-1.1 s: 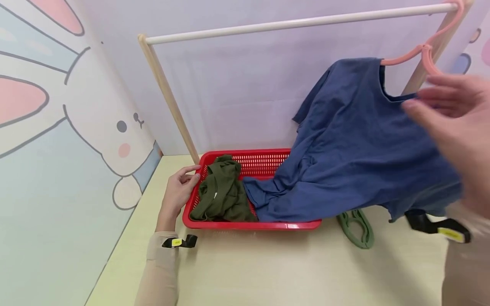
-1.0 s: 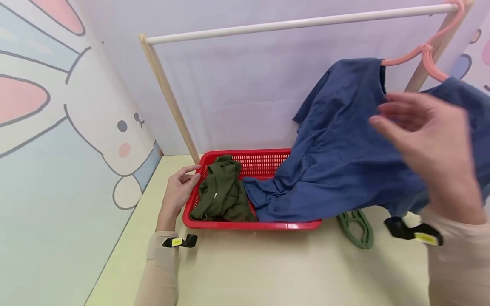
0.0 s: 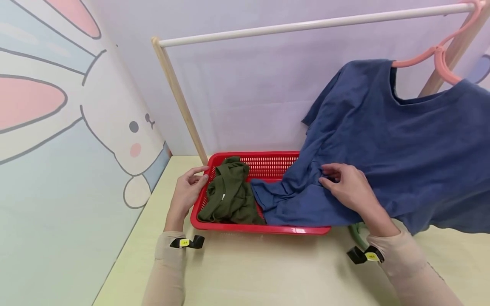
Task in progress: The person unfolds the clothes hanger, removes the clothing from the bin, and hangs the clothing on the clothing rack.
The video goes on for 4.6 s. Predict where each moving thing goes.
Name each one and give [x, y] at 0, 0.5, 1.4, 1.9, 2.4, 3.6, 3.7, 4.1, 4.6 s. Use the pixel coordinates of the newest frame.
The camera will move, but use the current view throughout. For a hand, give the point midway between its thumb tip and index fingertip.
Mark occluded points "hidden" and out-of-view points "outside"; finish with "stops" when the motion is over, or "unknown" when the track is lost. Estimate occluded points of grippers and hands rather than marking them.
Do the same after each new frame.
blue T-shirt: [379, 151] [378, 151] [383, 141] [387, 141] [389, 142] [387, 150] stops
right hand: [323, 174] [323, 177] [376, 146] [405, 140] [410, 141] [410, 132] [407, 131] [382, 136] [335, 166]

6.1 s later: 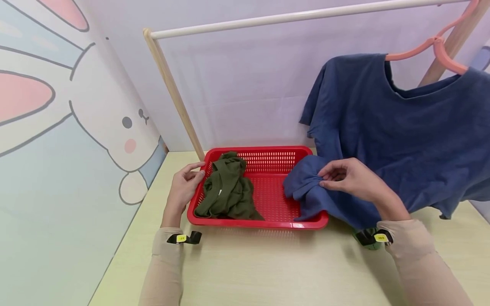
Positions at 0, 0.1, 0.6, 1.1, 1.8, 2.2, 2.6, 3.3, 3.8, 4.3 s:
blue T-shirt: [389, 143] [389, 143] [390, 141] [391, 136] [395, 127] [392, 127] [393, 128] [390, 140] stops
right hand: [323, 184] [324, 184] [328, 177] [350, 162] [388, 143] [397, 139] [403, 137] [403, 133] [407, 130] [429, 124]

